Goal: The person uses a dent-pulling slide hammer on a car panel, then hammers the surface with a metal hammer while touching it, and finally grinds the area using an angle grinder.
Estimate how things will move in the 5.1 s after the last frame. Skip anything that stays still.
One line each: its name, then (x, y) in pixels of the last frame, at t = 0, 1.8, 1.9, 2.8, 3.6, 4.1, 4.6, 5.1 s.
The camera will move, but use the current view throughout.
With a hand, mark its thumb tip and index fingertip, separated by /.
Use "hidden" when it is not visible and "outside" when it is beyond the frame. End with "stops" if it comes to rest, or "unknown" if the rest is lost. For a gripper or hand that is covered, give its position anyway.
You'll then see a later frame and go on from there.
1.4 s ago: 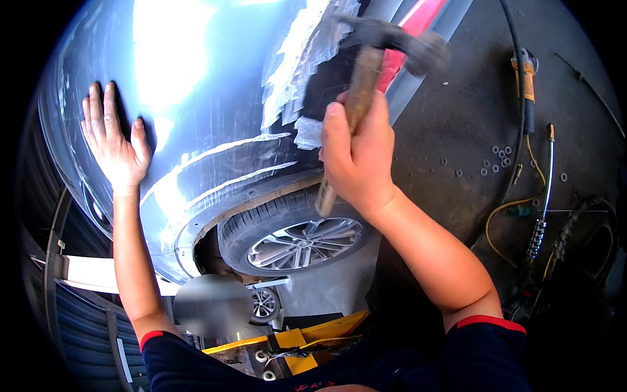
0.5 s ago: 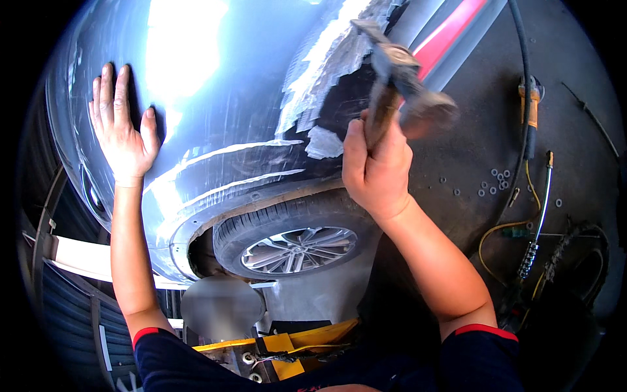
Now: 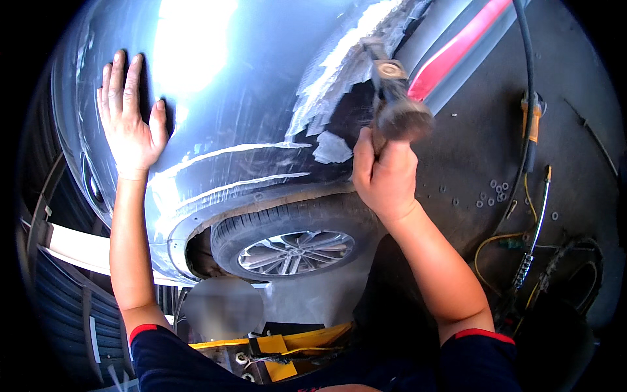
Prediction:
wooden-handled metal hammer: (389, 106) (513, 111) (521, 114) (528, 131) (518, 134) (471, 159) (483, 174) (476, 209)
right hand: (363, 134)/(380, 115) (471, 106)/(477, 107) (479, 105)/(483, 107) (482, 115)/(481, 118) (478, 116)/(477, 122) (445, 152)/(450, 150) (474, 173)/(480, 169) (476, 214)/(484, 210)

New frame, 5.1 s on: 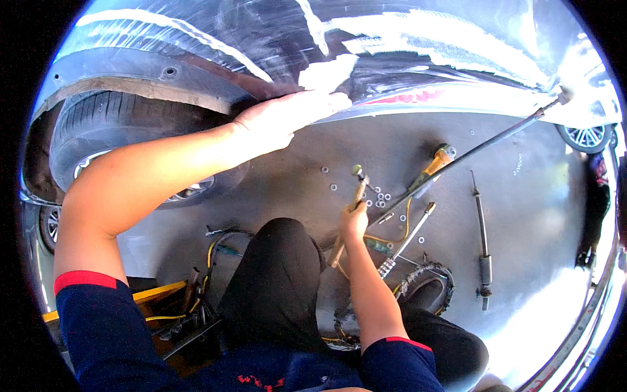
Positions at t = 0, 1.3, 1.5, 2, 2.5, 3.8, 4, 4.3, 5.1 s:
wooden-handled metal hammer: (355, 204) (314, 213) stops
silver slide hammer with ribbed grip: (407, 241) (407, 241) (407, 241) (413, 263) (424, 268) (412, 246) (413, 248) (413, 244) (438, 229)
black welding gun with red trigger: hidden (358, 300) (358, 300) (358, 300) (358, 300) (330, 273) (336, 268) (328, 264) (308, 269)
long green-handled screwdriver: (397, 256) (397, 256) (397, 256) (392, 259) (397, 267) (410, 262) stops
left hand: (297, 131)/(337, 104) (309, 151)/(341, 120) (343, 238)/(346, 232) (369, 258)/(369, 252) (382, 275)/(379, 267) (344, 282)/(329, 267) (347, 278)/(334, 261) (342, 275)/(328, 259) (320, 274)/(314, 257)
right hand: (348, 206)/(355, 206) (433, 237)/(425, 233) (417, 249)/(409, 244) (413, 263)/(412, 261) (419, 264)/(418, 262) (430, 246)/(426, 239) (416, 252)/(413, 246) (428, 249)/(425, 243) (455, 233)/(451, 228)

